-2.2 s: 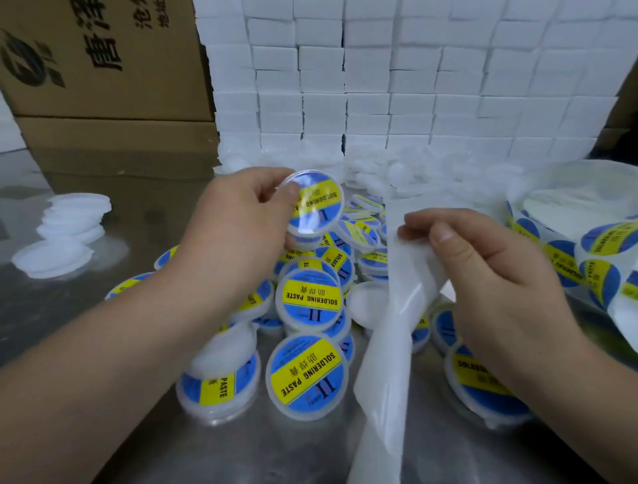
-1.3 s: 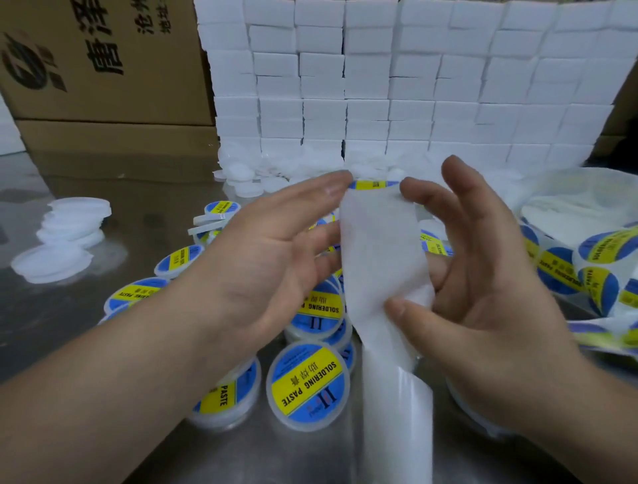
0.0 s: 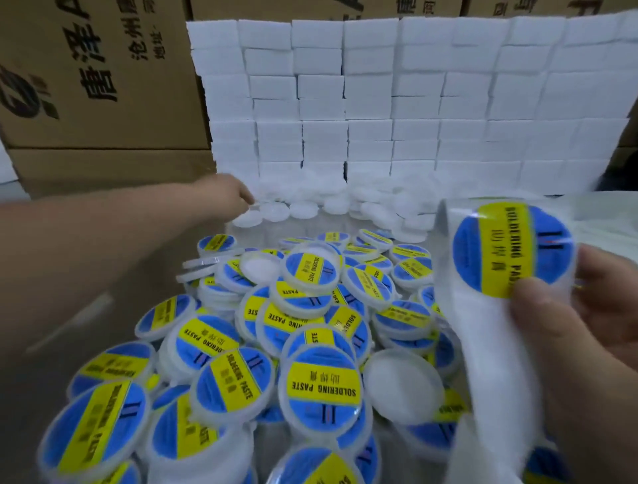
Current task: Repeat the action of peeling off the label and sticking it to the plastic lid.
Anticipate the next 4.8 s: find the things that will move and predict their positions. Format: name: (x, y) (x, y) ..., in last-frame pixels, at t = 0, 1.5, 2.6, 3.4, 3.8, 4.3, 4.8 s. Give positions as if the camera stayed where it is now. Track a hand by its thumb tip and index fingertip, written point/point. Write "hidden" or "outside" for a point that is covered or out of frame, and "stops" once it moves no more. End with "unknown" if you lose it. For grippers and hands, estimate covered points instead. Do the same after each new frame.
white backing strip with round labels: hidden (492, 421) (474, 407) (506, 418) (491, 450) (472, 477) (474, 481)
round plastic lid: hidden hidden hidden (298, 261) (332, 291) (356, 317) (360, 326)
round blue and yellow label: hidden (441, 311) (360, 271) (446, 293) (399, 318) (373, 338) (374, 333)

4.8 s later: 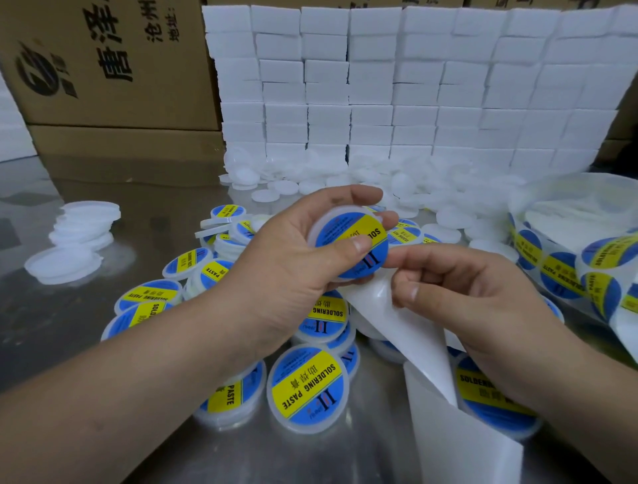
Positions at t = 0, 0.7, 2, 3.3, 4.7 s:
white backing strip with round labels: (414, 334) (407, 331) (410, 305) (392, 293) (432, 272)
round plastic lid: (344, 240) (341, 237) (309, 231) hidden (324, 239)
round blue and yellow label: (353, 245) (346, 240) (310, 232) hidden (324, 239)
round blue and yellow label: hidden hidden hidden (410, 214) (447, 208)
left hand: (376, 239)/(397, 195) (370, 227)/(398, 198) (310, 204)/(303, 182) (391, 278)/(406, 186) (274, 130)/(275, 138)
right hand: (394, 297)/(369, 265) (391, 293)/(369, 235) (424, 264)/(403, 224) (411, 264)/(381, 224) (409, 252)/(417, 199)

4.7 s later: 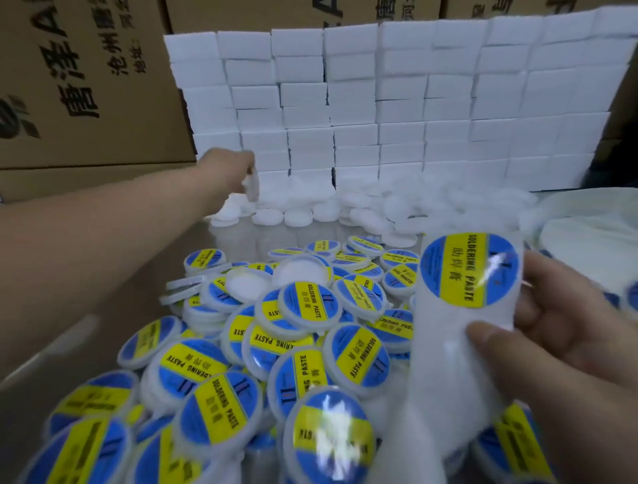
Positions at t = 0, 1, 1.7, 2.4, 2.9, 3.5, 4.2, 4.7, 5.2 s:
white backing strip with round labels: (459, 359) (439, 460) (480, 443) (520, 449) (482, 482) outside outside (478, 483) outside
round plastic lid: (250, 184) hidden (293, 293) (311, 280) (323, 272) (346, 296) (354, 300) (332, 278) (414, 348)
round blue and yellow label: (469, 269) (397, 314) (388, 281) (432, 270) (373, 304) (365, 304) (362, 306) (334, 279) (415, 349)
left hand: (249, 163)/(251, 172) (455, 368)/(408, 305) (378, 292)/(326, 301) (320, 288)/(308, 267) (332, 266)/(361, 225) (398, 321)/(394, 259) (406, 330)/(405, 264) (370, 264)/(380, 240) (430, 330)/(413, 366)
right hand: (425, 328)/(427, 257) (429, 364)/(395, 357) (461, 359)/(425, 391) (474, 309)/(451, 318) (433, 393)/(416, 390) (429, 404)/(385, 381) (423, 405)/(378, 387) (410, 359)/(411, 404) (456, 369)/(415, 369)

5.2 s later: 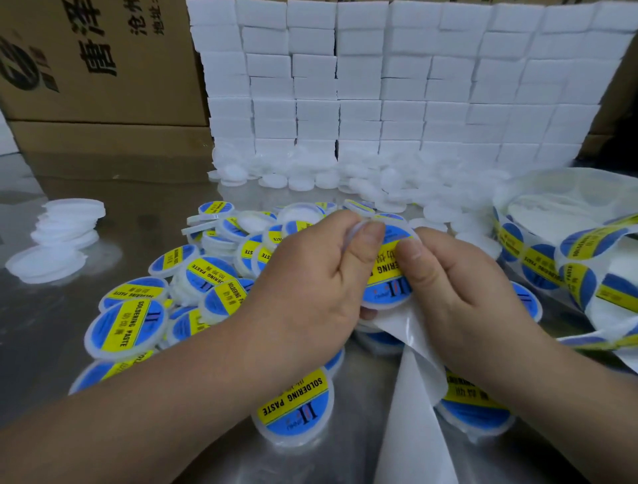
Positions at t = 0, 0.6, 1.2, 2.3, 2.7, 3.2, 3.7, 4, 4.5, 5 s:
white backing strip with round labels: (417, 344) (419, 348) (395, 299) (372, 274) (374, 275) (424, 286) hidden hidden hidden hidden
round plastic lid: (384, 263) (394, 278) (301, 238) hidden hidden (319, 247) stops
round blue and yellow label: (385, 265) (396, 280) (302, 238) hidden hidden (319, 247) stops
round blue and yellow label: hidden hidden hidden (364, 169) (355, 196) (435, 195) hidden hidden hidden hidden
left hand: (386, 218)/(376, 255) (415, 234)/(399, 225) (292, 198)/(295, 217) (323, 154)/(361, 148) (342, 187)/(344, 165) (324, 162)/(332, 147) unknown
right hand: (400, 242)/(382, 272) (422, 227)/(420, 291) (412, 264)/(384, 229) (380, 309)/(365, 211) (385, 315)/(350, 273) (413, 229)/(404, 216) unknown

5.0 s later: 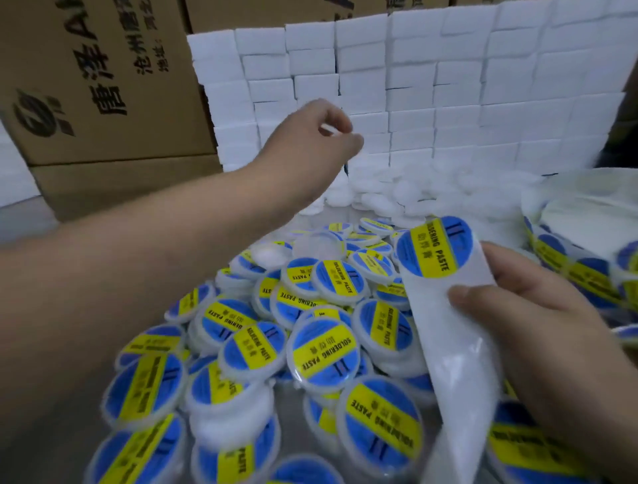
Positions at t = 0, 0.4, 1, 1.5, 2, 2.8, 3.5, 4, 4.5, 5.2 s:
white backing strip with round labels: hidden (455, 364) (440, 328) (467, 362) (476, 370) (453, 400) (450, 397) (449, 396) (462, 419) (439, 362)
round plastic lid: hidden hidden (256, 234) (294, 261) (317, 272) (330, 268) (353, 284) (346, 277) (403, 322) (316, 252)
round blue and yellow label: hidden (433, 265) (316, 206) (407, 270) (405, 281) (363, 289) (361, 293) (352, 282) (402, 322) (317, 250)

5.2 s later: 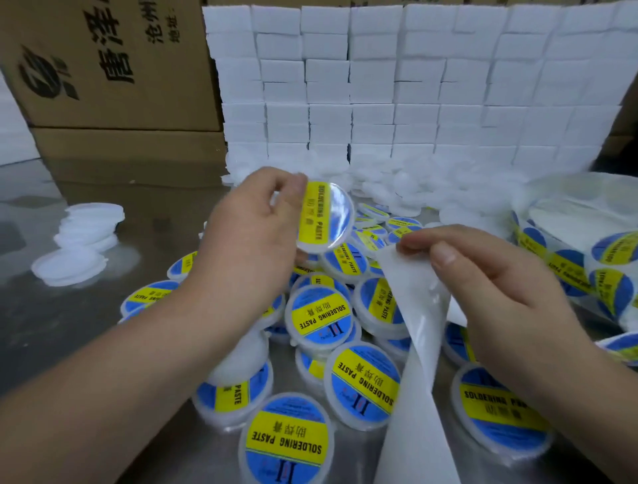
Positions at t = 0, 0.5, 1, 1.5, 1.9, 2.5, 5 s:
white backing strip with round labels: (421, 309) (408, 302) (369, 284) (355, 275) (355, 293) (468, 270) hidden
round plastic lid: (319, 216) (310, 247) hidden hidden hidden hidden hidden
round blue and yellow label: (320, 215) (310, 247) hidden hidden hidden hidden hidden
left hand: (296, 161)/(305, 199) (299, 180)/(328, 183) (379, 204)/(402, 215) (345, 180)/(373, 170) (368, 244)/(381, 158) (365, 304)/(436, 282) unknown
right hand: (436, 253)/(391, 249) (418, 280)/(384, 233) (411, 335)/(372, 214) (437, 328)/(355, 275) (464, 250)/(405, 211) (494, 229)/(479, 176) unknown

